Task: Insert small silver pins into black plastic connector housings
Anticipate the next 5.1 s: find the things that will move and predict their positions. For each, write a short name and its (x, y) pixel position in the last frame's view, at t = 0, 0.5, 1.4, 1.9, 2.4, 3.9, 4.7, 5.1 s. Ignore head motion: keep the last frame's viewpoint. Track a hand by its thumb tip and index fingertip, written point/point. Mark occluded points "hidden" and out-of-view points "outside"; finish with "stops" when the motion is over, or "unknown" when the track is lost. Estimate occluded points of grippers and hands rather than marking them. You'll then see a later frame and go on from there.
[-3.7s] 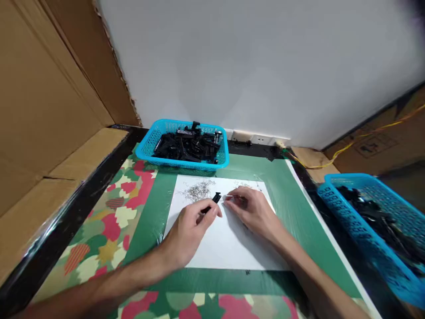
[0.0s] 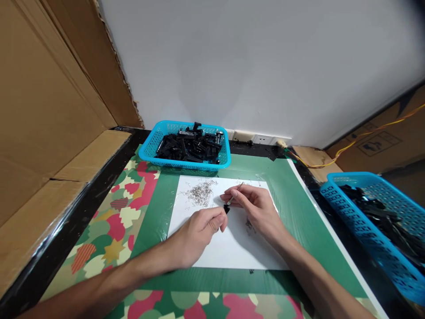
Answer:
black plastic connector housing: (226, 209) (226, 208) (242, 230) hidden hidden hidden hidden hidden
black plastic connector housing: hidden hidden hidden hidden hidden (233, 213) (229, 215) (230, 203)
left hand: (227, 213)/(220, 231) (225, 213)/(218, 230) (241, 224)/(238, 221) (178, 142)/(175, 138) (168, 134)/(167, 131) (227, 207)/(219, 204) (231, 216)/(222, 214) (227, 210)/(217, 210)
right hand: (232, 190)/(226, 196) (230, 191)/(229, 201) (260, 220)/(248, 220) unknown

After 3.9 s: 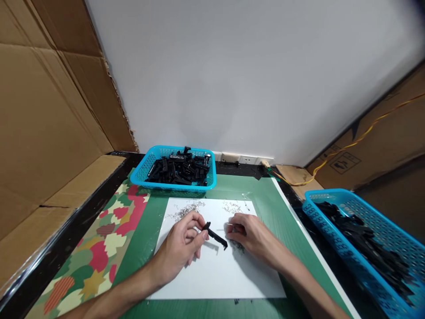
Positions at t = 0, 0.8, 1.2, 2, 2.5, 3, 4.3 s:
black plastic connector housing: (215, 236) (210, 237) (212, 225) (213, 229) stops
left hand: (209, 229)/(204, 227) (212, 238)/(206, 237) (209, 232)/(200, 233) (208, 243)/(203, 247) (207, 246)/(203, 249) (208, 248)/(203, 251) (208, 246)/(200, 251)
right hand: (231, 232)/(231, 236) (219, 228)/(224, 239) (213, 230)/(218, 240) (225, 235)/(221, 241) (224, 237)/(220, 242) (229, 236)/(221, 245) (224, 243)/(216, 246)

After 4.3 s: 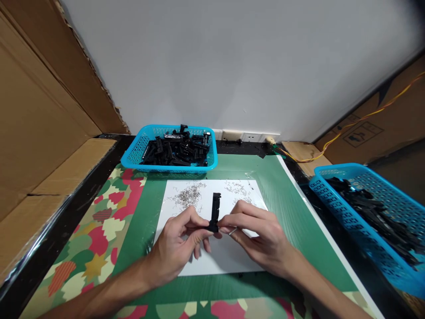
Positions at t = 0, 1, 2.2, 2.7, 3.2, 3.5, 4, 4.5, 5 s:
black plastic connector housing: (215, 213) (215, 215) (215, 216) (214, 216) (212, 221) (213, 221) (212, 220) (224, 237) (225, 255)
thin silver metal tool: (232, 231) (234, 247) hidden hidden hidden hidden (219, 214) hidden hidden
left hand: (210, 228)/(202, 233) (212, 229)/(199, 229) (205, 226)/(212, 219) (206, 227)/(209, 228) (206, 226)/(205, 232) (205, 228)/(206, 232) (205, 228)/(205, 234) (213, 246)/(215, 241) (214, 271)/(222, 260)
right hand: (228, 225)/(219, 229) (235, 227)/(217, 232) (230, 218)/(215, 208) (228, 208)/(224, 208) (213, 212)/(216, 214) (214, 214)/(216, 215) (218, 216)/(214, 220) (221, 192)/(218, 197) (205, 206)/(202, 209)

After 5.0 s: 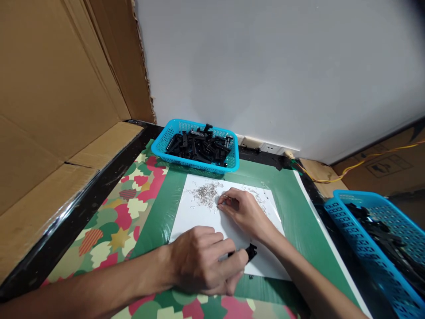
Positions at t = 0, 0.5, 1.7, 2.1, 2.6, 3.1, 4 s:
black plastic connector housing: (248, 253) (245, 247) (229, 218) stops
left hand: (236, 266)/(244, 257) (234, 261)/(237, 257) (229, 231)/(227, 229) stops
right hand: (223, 205)/(220, 207) (228, 205)/(225, 209) (239, 211)/(241, 216) (235, 209)/(235, 213) (234, 208)/(234, 213) (234, 208)/(236, 214) (254, 186)/(239, 190)

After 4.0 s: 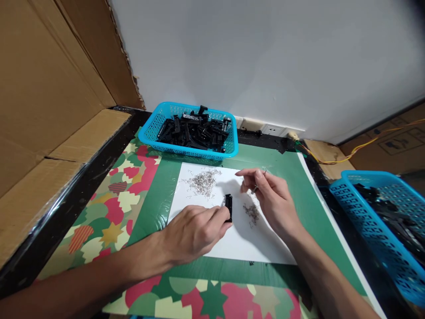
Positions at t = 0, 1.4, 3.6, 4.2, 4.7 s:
black plastic connector housing: hidden hidden hidden (213, 162) (230, 184)
thin silver metal tool: (258, 183) (241, 184) hidden hidden hidden
left hand: (227, 223)/(226, 221) (228, 223)/(226, 224) (181, 129)/(172, 129) (204, 148)/(201, 165) (223, 185)/(219, 198)
right hand: (254, 171)/(238, 176) (236, 173)/(233, 192) (332, 213)/(328, 208) (252, 202)/(248, 205) (261, 194)/(259, 201)

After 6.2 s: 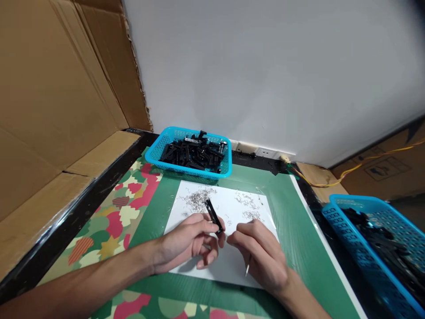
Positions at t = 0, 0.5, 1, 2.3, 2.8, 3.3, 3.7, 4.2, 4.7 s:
black plastic connector housing: (214, 216) (215, 220) (211, 215) (222, 220) (222, 226) (223, 226) (223, 228) (220, 235) (220, 236)
thin silver metal tool: (248, 267) (244, 268) hidden (241, 263) hidden hidden hidden (229, 221) (229, 223)
left hand: (221, 226)/(223, 228) (226, 232)/(217, 238) (222, 222)/(216, 231) (220, 224)/(219, 236) (219, 217)/(224, 221) (220, 237)/(217, 224) (215, 231)/(216, 234) (213, 234)/(215, 247) (210, 233)/(213, 246)
right hand: (242, 237)/(227, 239) (236, 237)/(224, 239) (226, 229)/(224, 232) (233, 234)/(220, 232) (238, 231)/(225, 226) (242, 226)/(229, 227) (244, 229)/(227, 223) (222, 213)/(205, 214) (220, 217)/(205, 217)

